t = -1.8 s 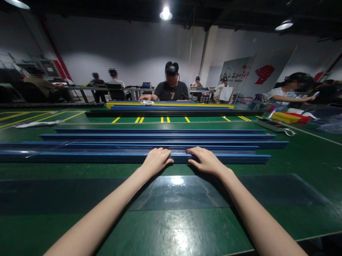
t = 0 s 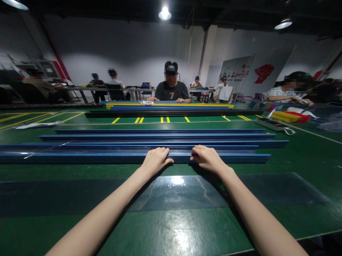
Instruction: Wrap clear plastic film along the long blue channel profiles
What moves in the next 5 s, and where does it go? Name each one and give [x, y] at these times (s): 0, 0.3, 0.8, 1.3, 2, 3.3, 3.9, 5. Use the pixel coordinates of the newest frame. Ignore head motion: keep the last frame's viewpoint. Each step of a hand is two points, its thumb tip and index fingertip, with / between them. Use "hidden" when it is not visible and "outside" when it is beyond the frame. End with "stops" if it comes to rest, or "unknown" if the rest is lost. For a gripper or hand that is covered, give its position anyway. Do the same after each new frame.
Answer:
long blue channel profile with clear film: [129, 154] [131, 154] [136, 154] [137, 154] [141, 155] stops
right hand: [192, 157]/[194, 158] [198, 157]/[200, 157] [204, 157]/[206, 156] [191, 159]/[194, 156] [197, 157]/[201, 157] [193, 160]/[191, 155] [193, 161]/[190, 154] [185, 160]/[187, 159]

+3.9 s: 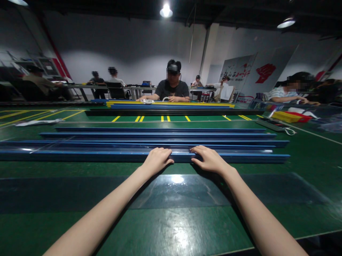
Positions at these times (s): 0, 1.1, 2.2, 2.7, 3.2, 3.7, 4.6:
long blue channel profile with clear film: [142, 153] [142, 153] [150, 153] stops
right hand: [193, 159]/[190, 153] [185, 159]/[187, 158] [201, 157]/[204, 158] [201, 157]/[203, 158] [201, 157]/[203, 157] [199, 157]/[202, 157] [188, 156]/[191, 156]

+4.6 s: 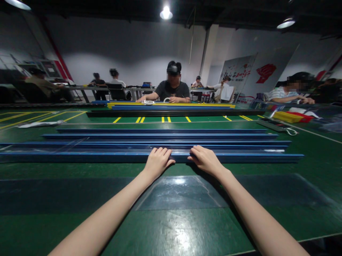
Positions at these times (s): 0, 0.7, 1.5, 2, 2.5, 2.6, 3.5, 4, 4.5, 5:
right hand: [189, 157]/[192, 157] [197, 156]/[199, 157] [199, 156]/[202, 157] [199, 156]/[202, 157] [199, 156]/[202, 158] [199, 156]/[202, 158] [199, 156]/[202, 158] [199, 156]/[202, 158] [195, 158]/[199, 156] [191, 160]/[192, 155]

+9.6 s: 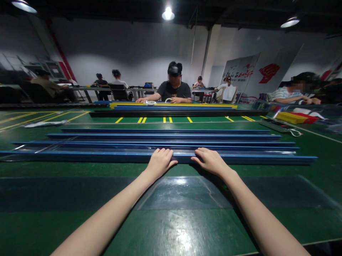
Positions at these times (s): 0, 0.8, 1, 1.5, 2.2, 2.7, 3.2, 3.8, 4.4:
long blue channel profile with clear film: [161, 154] [161, 154] [161, 154] [161, 154] [161, 154] [161, 154] [163, 155] [169, 154] [169, 155]
right hand: [192, 158]/[196, 159] [193, 157]/[201, 156] [193, 157]/[201, 156] [192, 157]/[200, 156] [190, 159]/[197, 156] [187, 157]/[191, 158] [191, 157]/[195, 158] [203, 156]/[208, 158] [193, 157]/[197, 155]

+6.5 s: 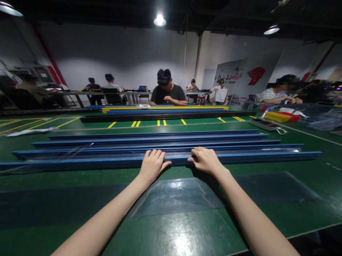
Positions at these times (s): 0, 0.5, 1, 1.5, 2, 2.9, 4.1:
long blue channel profile with clear film: [163, 158] [167, 158] [168, 158] [168, 158] [168, 158] stops
right hand: [190, 159]/[194, 158] [189, 159]/[192, 159] [184, 161]/[185, 157] [182, 162]/[183, 157] [183, 162]/[182, 157] [184, 161]/[185, 158] [182, 162]/[182, 157]

